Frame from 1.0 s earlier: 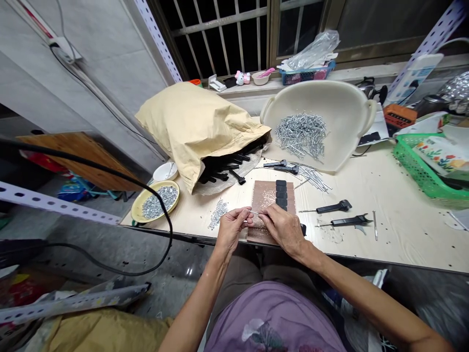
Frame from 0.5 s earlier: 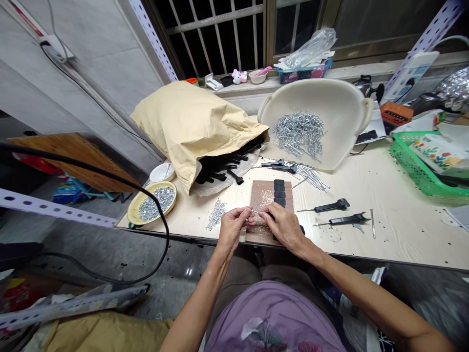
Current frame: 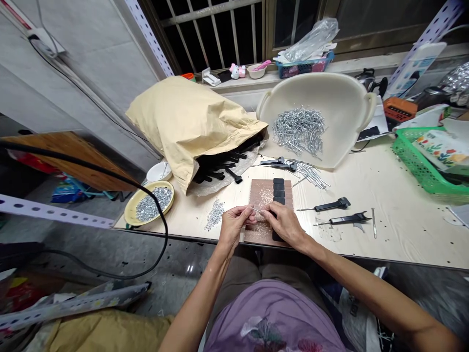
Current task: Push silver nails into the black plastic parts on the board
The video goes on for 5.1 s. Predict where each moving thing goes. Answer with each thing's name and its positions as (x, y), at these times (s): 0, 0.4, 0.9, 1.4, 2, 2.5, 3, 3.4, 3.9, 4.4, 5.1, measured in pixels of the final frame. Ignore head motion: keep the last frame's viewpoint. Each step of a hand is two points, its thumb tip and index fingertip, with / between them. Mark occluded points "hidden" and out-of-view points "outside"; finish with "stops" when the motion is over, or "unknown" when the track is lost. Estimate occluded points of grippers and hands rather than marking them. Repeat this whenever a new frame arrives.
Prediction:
black plastic part with nail: (304, 225) (308, 221) (317, 217) (325, 187) (323, 176) (319, 180) (327, 201) (332, 201) stops
black plastic part with nail: (273, 162) (273, 162) (273, 162) (273, 162) (273, 162) (273, 162) (273, 162) (272, 161) (271, 158) (292, 195) (305, 201)
left hand: (252, 209)/(254, 207) (258, 206)/(259, 206) (258, 199)/(267, 201) (258, 205)/(259, 201) (257, 206)/(259, 199) (257, 206)/(259, 199) (257, 207)/(257, 199) (217, 210)/(219, 204) (215, 200)/(218, 202) (237, 190)/(240, 192) (255, 188)/(253, 191)
right hand: (263, 212)/(263, 217) (267, 210)/(266, 213) (277, 205)/(277, 208) (287, 194)/(288, 198) (288, 192)/(287, 197) (285, 183)/(288, 186) (307, 196)/(312, 198) (259, 164)/(257, 163) (265, 161)/(263, 161) (261, 192)/(250, 187) (269, 194)/(262, 191)

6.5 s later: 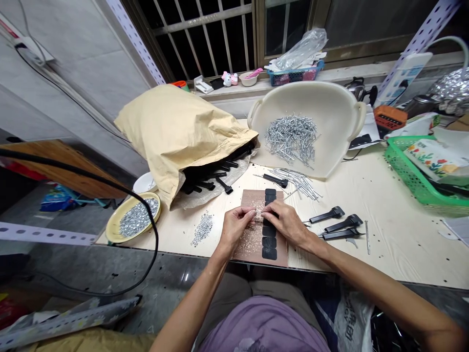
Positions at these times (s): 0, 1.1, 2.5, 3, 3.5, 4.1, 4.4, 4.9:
black plastic part with nail: (300, 217) (308, 204) (329, 215) stops
black plastic part with nail: (276, 180) (276, 180) (270, 174) (291, 188) (276, 212) (273, 225) (278, 222) (282, 226)
left hand: (257, 211)/(257, 209) (248, 210)/(248, 203) (202, 221)/(205, 216) (205, 215)/(209, 216) (205, 213)/(208, 214) (227, 208)/(228, 208) (231, 211)/(233, 209) (234, 213)/(235, 210)
right hand: (265, 214)/(264, 216) (276, 204)/(277, 210) (259, 177)/(262, 179) (269, 183)/(264, 179) (251, 206)/(245, 202) (238, 216)/(232, 211) (242, 215)/(236, 210) (245, 217)/(242, 214)

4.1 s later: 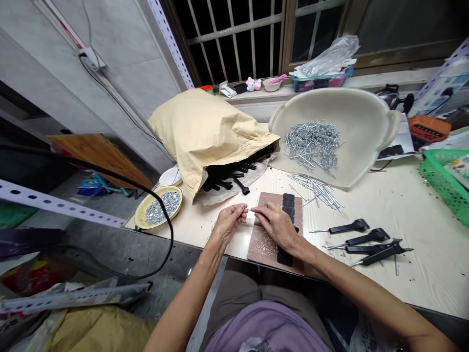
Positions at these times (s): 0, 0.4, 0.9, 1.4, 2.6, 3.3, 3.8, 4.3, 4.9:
black plastic part with nail: (293, 228) (299, 225) (302, 230) (308, 230) (340, 215) (339, 232) (340, 206) (338, 211) (346, 230)
left hand: (246, 206)/(247, 207) (251, 210)/(251, 208) (253, 212)/(253, 210) (258, 213)/(257, 215) (272, 215)/(272, 211) stops
right hand: (257, 215)/(251, 210) (261, 214)/(254, 210) (264, 217)/(261, 214) (268, 217)/(269, 219) (301, 205)/(300, 208) (301, 226)/(301, 234) (301, 210)/(298, 216) (298, 204)/(299, 207) (306, 224)/(305, 228)

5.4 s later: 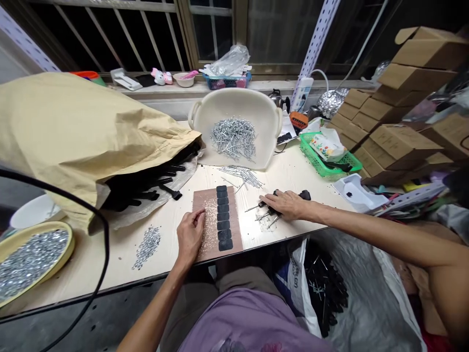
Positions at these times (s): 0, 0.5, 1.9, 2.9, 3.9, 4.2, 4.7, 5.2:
black plastic part with nail: (277, 203) (281, 192) hidden hidden hidden hidden hidden hidden
black plastic part with nail: (271, 198) (273, 189) hidden hidden hidden hidden hidden hidden
black plastic part with nail: (282, 205) (279, 196) hidden hidden hidden hidden hidden hidden
black plastic part with nail: (293, 201) (290, 189) hidden hidden hidden hidden hidden hidden
black plastic part with nail: (298, 200) (294, 189) hidden hidden hidden hidden hidden hidden
bunch of black plastic parts: hidden hidden hidden (164, 193) (163, 198) (158, 206) (145, 216) (122, 218)
left hand: (204, 215)/(206, 210) (204, 214)/(206, 210) (120, 273)/(128, 262) (164, 198)/(167, 193) (163, 193)/(167, 191) (165, 199)/(167, 194) (157, 205)/(157, 202) (147, 209)/(144, 202)
right hand: (282, 213)/(262, 201) (272, 199)/(268, 197) unknown

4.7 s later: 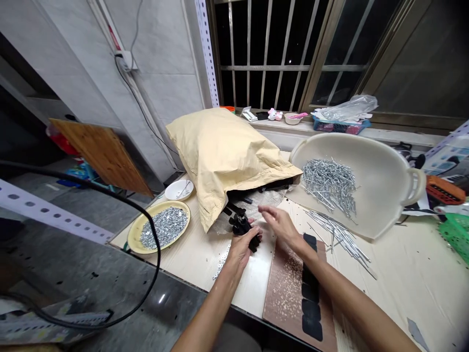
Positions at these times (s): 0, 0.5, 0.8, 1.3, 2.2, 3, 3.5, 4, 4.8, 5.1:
bunch of black plastic parts: (245, 230) (237, 226) (264, 230) (293, 246) (321, 267) (286, 246) (298, 245) (289, 240) (305, 243) (308, 243)
long silver nail: hidden hidden hidden (369, 256) (373, 265) hidden hidden hidden hidden hidden
long silver nail: hidden hidden hidden hidden hidden (328, 224) (330, 239) hidden hidden hidden
left hand: (260, 227)/(255, 220) (258, 230)/(253, 219) (285, 239)/(278, 225) (318, 267)/(308, 253) (342, 295)/(331, 274) (308, 266)/(300, 253) (311, 264)/(303, 250) (317, 267)/(306, 251) (326, 269)/(311, 253) (326, 269)/(315, 253)
right hand: (262, 214)/(255, 207) (265, 210)/(262, 210) (285, 242)/(277, 229) (374, 263)/(372, 266) (379, 285)/(384, 264) (334, 235)/(328, 237) (354, 239)/(346, 234) (346, 235)/(337, 228) (378, 232)/(382, 201) (341, 244)/(340, 225)

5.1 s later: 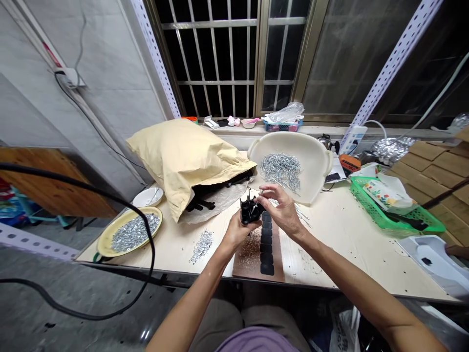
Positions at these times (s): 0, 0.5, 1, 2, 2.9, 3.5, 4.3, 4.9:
bunch of black plastic parts: (251, 209) (248, 206) (248, 204) (260, 214) (254, 203) (241, 199) (256, 199) (237, 199)
long silver nail: hidden (284, 204) (285, 195) (262, 200) hidden hidden hidden hidden
left hand: (262, 223)/(257, 215) (260, 218)/(254, 211) (249, 212)/(249, 210) (264, 223)/(262, 213) (265, 215)/(260, 206) (254, 208)/(248, 205) (270, 213)/(263, 205) (248, 208)/(240, 202)
right hand: (260, 199)/(260, 189) (287, 205)/(285, 206) (293, 200)/(290, 199) (269, 199)/(270, 202) (290, 194)/(292, 199) (296, 197)/(293, 201) (275, 192)/(260, 185) (277, 205)/(268, 201)

